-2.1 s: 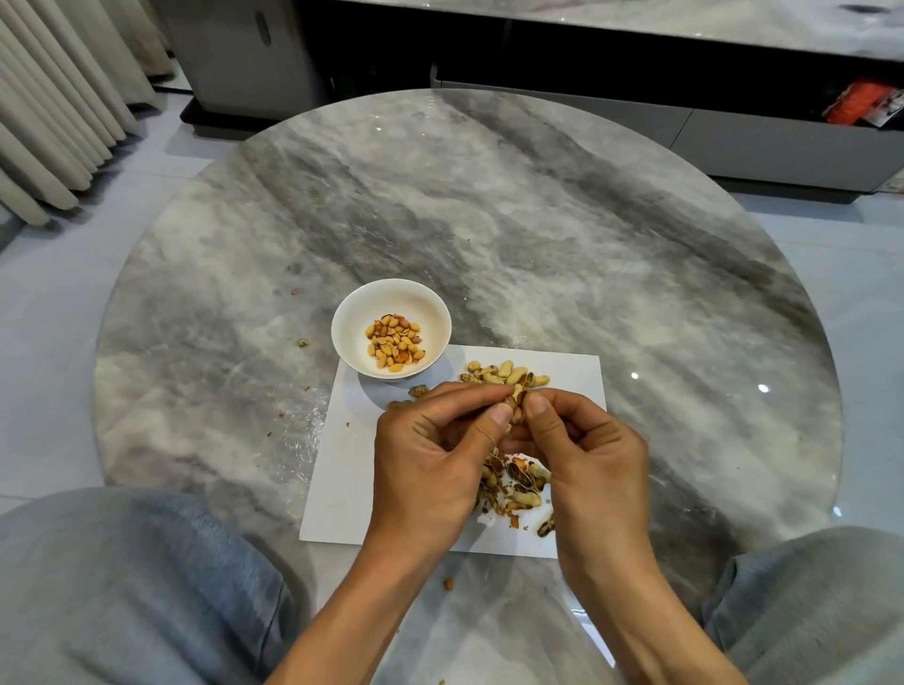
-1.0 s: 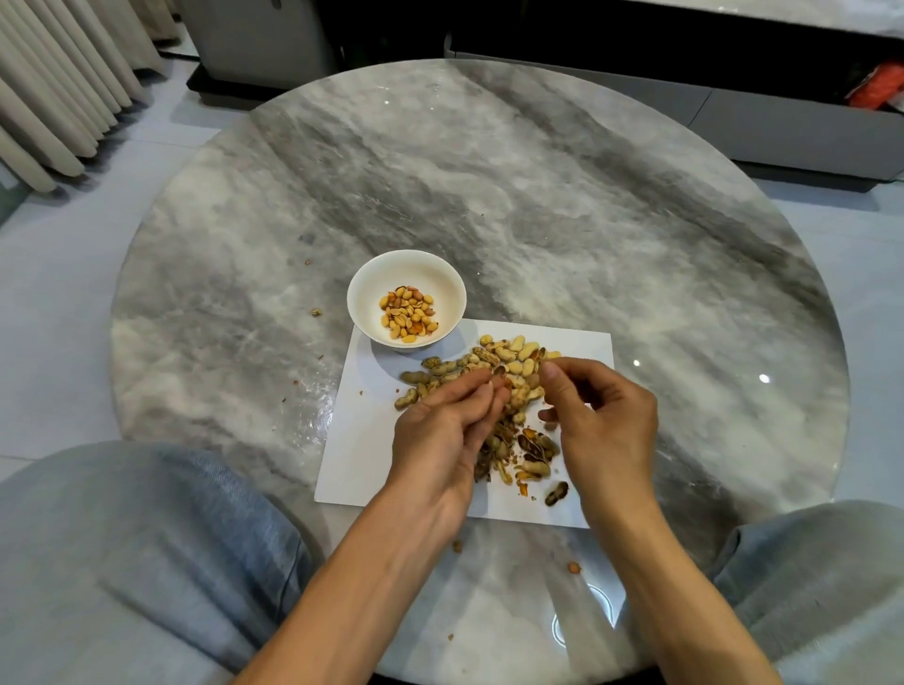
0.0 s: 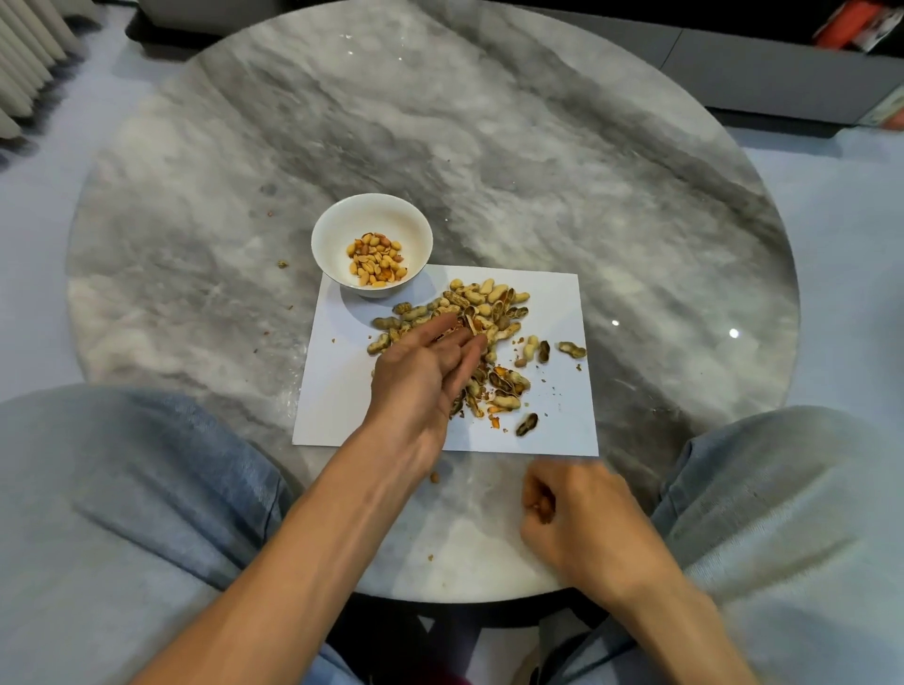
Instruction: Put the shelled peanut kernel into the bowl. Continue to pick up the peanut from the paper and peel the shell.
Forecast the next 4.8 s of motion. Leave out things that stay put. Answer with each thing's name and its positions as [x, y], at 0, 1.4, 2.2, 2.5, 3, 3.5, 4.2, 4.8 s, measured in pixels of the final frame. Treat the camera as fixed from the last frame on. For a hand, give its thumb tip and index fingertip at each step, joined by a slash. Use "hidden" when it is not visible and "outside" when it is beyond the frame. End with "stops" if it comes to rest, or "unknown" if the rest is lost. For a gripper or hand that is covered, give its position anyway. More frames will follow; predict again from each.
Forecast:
peanut kernel: [544, 506] hidden hidden hidden [445, 356] [470, 341] hidden hidden
left hand: [457, 357]/[462, 323] [504, 331]/[517, 306] [440, 322]/[450, 332] [439, 310]/[458, 331] [415, 294]/[481, 306] [432, 273]/[473, 279] [374, 315]/[388, 300] [436, 349]/[435, 343]
right hand: [533, 505]/[526, 513] [505, 311]/[483, 346] [491, 333]/[475, 333] [494, 331]/[477, 332] [498, 310]/[492, 315] [509, 325]/[470, 316] [443, 234]/[426, 234] [460, 349]/[452, 342]

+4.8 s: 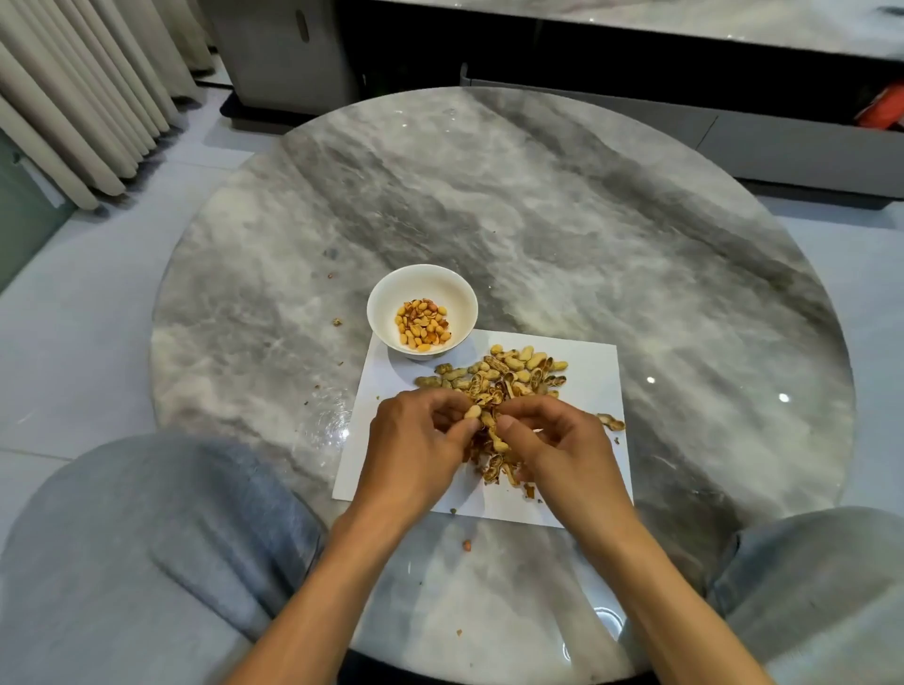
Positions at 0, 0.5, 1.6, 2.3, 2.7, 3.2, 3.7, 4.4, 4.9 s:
peanut pod: [473, 412] [521, 374] [532, 373] hidden hidden [532, 380] [530, 368] stops
left hand: [476, 415]/[475, 409] [513, 383]/[519, 358] [520, 382]/[534, 354] [529, 382]/[532, 360] [529, 388]/[547, 378] [525, 378]/[538, 356] [523, 375]/[527, 360] [522, 384]/[534, 357] [532, 386]/[550, 376]
right hand: [500, 418]/[493, 410] [520, 384]/[506, 370] [530, 380]/[512, 370] [523, 383]/[498, 395] [517, 386]/[499, 381] [543, 370]/[500, 396] [529, 368]/[503, 392] [532, 376]/[504, 387] [519, 384]/[493, 385]

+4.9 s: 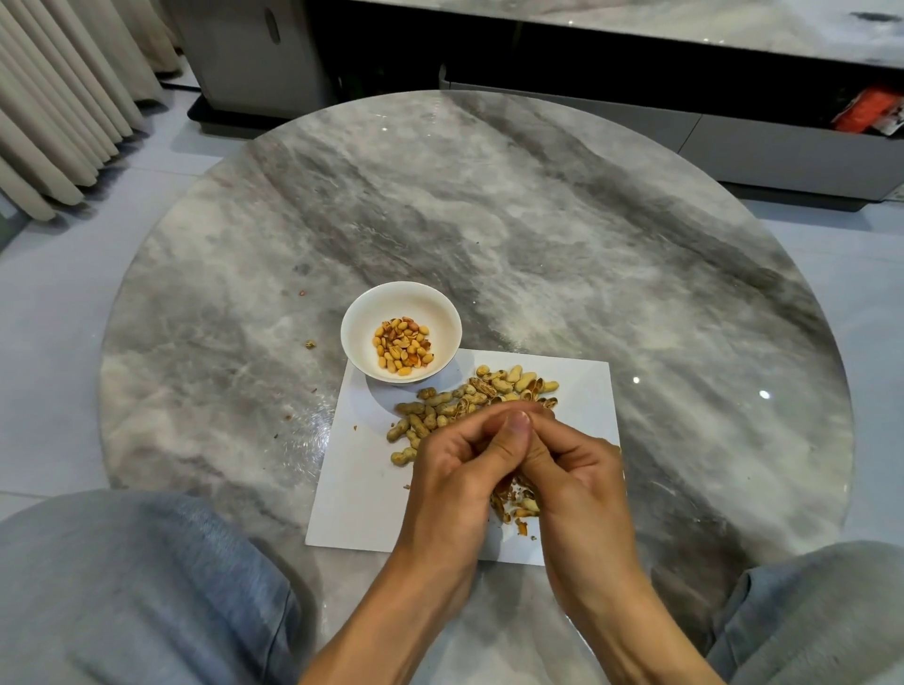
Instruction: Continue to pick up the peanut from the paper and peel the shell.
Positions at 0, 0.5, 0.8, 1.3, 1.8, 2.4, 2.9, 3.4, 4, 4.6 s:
peanut pod: [526, 406] [524, 410] [520, 415] [523, 419] [526, 409] [521, 410] [524, 418] [519, 420] [517, 410] [508, 420]
left hand: [523, 423]/[543, 409] [516, 425]/[528, 389] [517, 430]/[530, 390] [520, 428]/[525, 394] [521, 424]/[525, 398] [506, 415]/[514, 385] [516, 429]/[522, 400] [510, 425]/[516, 405] [514, 421]/[513, 397] [512, 426]/[524, 394]
right hand: [509, 419]/[480, 421] [525, 412]/[496, 413] [526, 425]/[514, 410] [532, 426]/[516, 411] [535, 418]/[522, 408] [530, 411]/[519, 396] [525, 420]/[515, 411] [524, 419]/[517, 407] [528, 413]/[516, 401] [515, 425]/[501, 422]

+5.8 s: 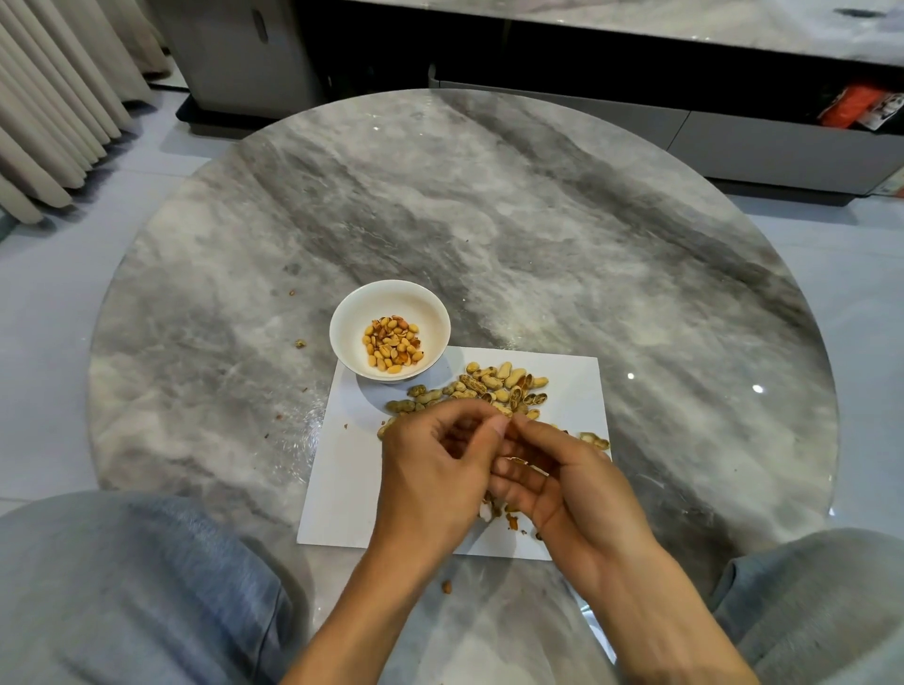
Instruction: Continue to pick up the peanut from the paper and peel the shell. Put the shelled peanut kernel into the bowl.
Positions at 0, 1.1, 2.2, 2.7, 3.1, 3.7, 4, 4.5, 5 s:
left hand: [495, 417]/[504, 417] [428, 390]/[488, 406] [422, 441]/[431, 418] [456, 494]/[468, 454] [448, 481]/[452, 459] [489, 455]/[487, 457] [478, 447]/[483, 436] [497, 438]/[505, 418] [503, 423]/[513, 411]
right hand: [507, 419]/[487, 428] [478, 438]/[474, 429] [456, 335]/[440, 331] [525, 474]/[510, 437] [533, 461]/[525, 464] [532, 456]/[527, 441] [532, 456]/[519, 434] [516, 440]/[499, 435] [508, 442]/[490, 424]

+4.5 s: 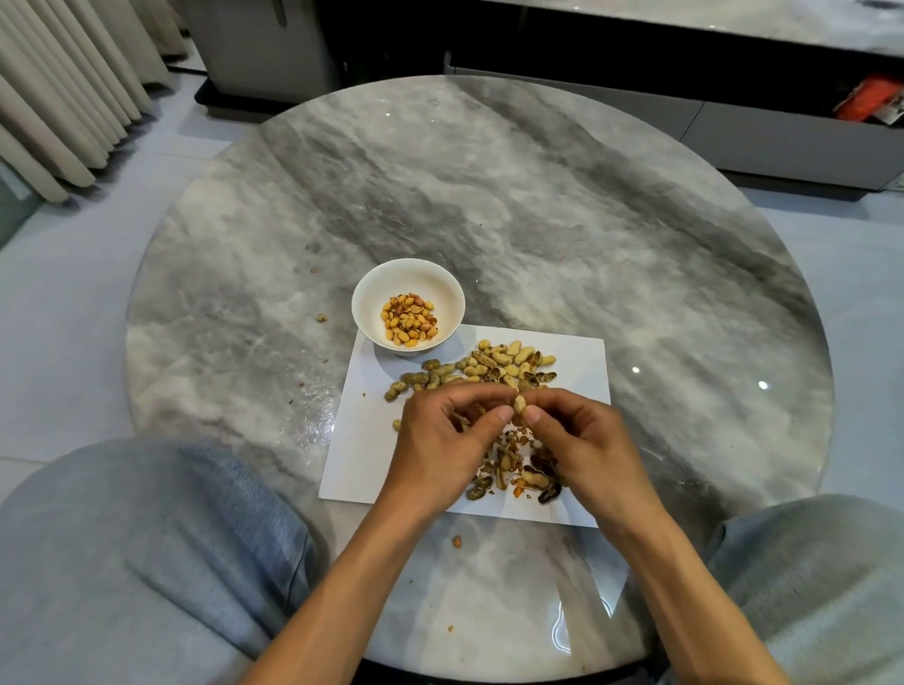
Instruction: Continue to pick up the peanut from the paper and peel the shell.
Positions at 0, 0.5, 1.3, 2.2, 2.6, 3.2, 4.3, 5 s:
peanut pod: [520, 404] [520, 393] [515, 402] [525, 384] [521, 393] [525, 384] hidden hidden
left hand: [508, 406]/[516, 387] [514, 388]/[523, 379] [515, 410]/[522, 372] [524, 400]/[524, 368] [521, 406]/[532, 368] [515, 393]/[517, 362] [523, 434]/[540, 415] [497, 404]/[502, 386]
right hand: [525, 409]/[510, 403] [519, 406]/[502, 390] [518, 410]/[513, 396] [531, 392]/[520, 384] [526, 396]/[520, 386] [548, 377]/[532, 376] [536, 414]/[508, 384] [529, 414]/[512, 403]

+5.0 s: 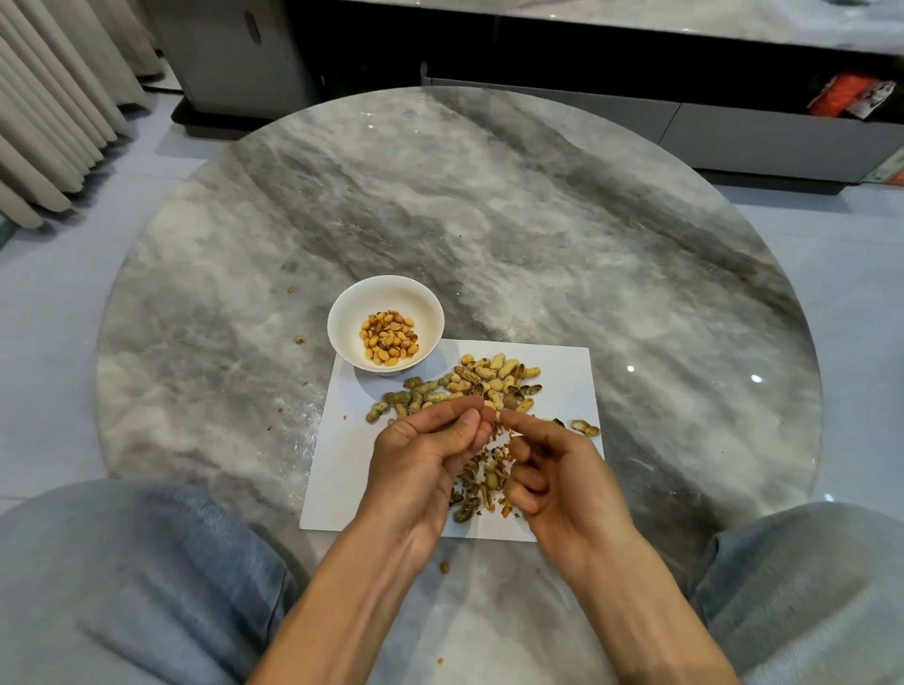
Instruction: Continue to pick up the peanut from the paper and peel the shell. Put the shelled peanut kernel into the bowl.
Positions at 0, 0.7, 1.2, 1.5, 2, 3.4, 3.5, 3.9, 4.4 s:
peanut kernel: hidden [464, 430] [484, 432] [497, 433] [516, 435] hidden hidden [437, 465] [450, 324]
left hand: [478, 424]/[483, 405] [423, 384]/[479, 395] [430, 398]/[465, 405] [449, 416]/[459, 395] [479, 433]/[483, 405] [456, 415]/[468, 400] [455, 432]/[467, 402] [432, 421]/[477, 413] [393, 398]/[421, 411]
right hand: [512, 431]/[494, 420] [469, 438]/[464, 418] [457, 386]/[452, 391] [444, 302]/[427, 314] [540, 387]/[503, 381] [501, 436]/[491, 418] [507, 432]/[501, 414] [437, 474]/[435, 463] [440, 331]/[441, 332]

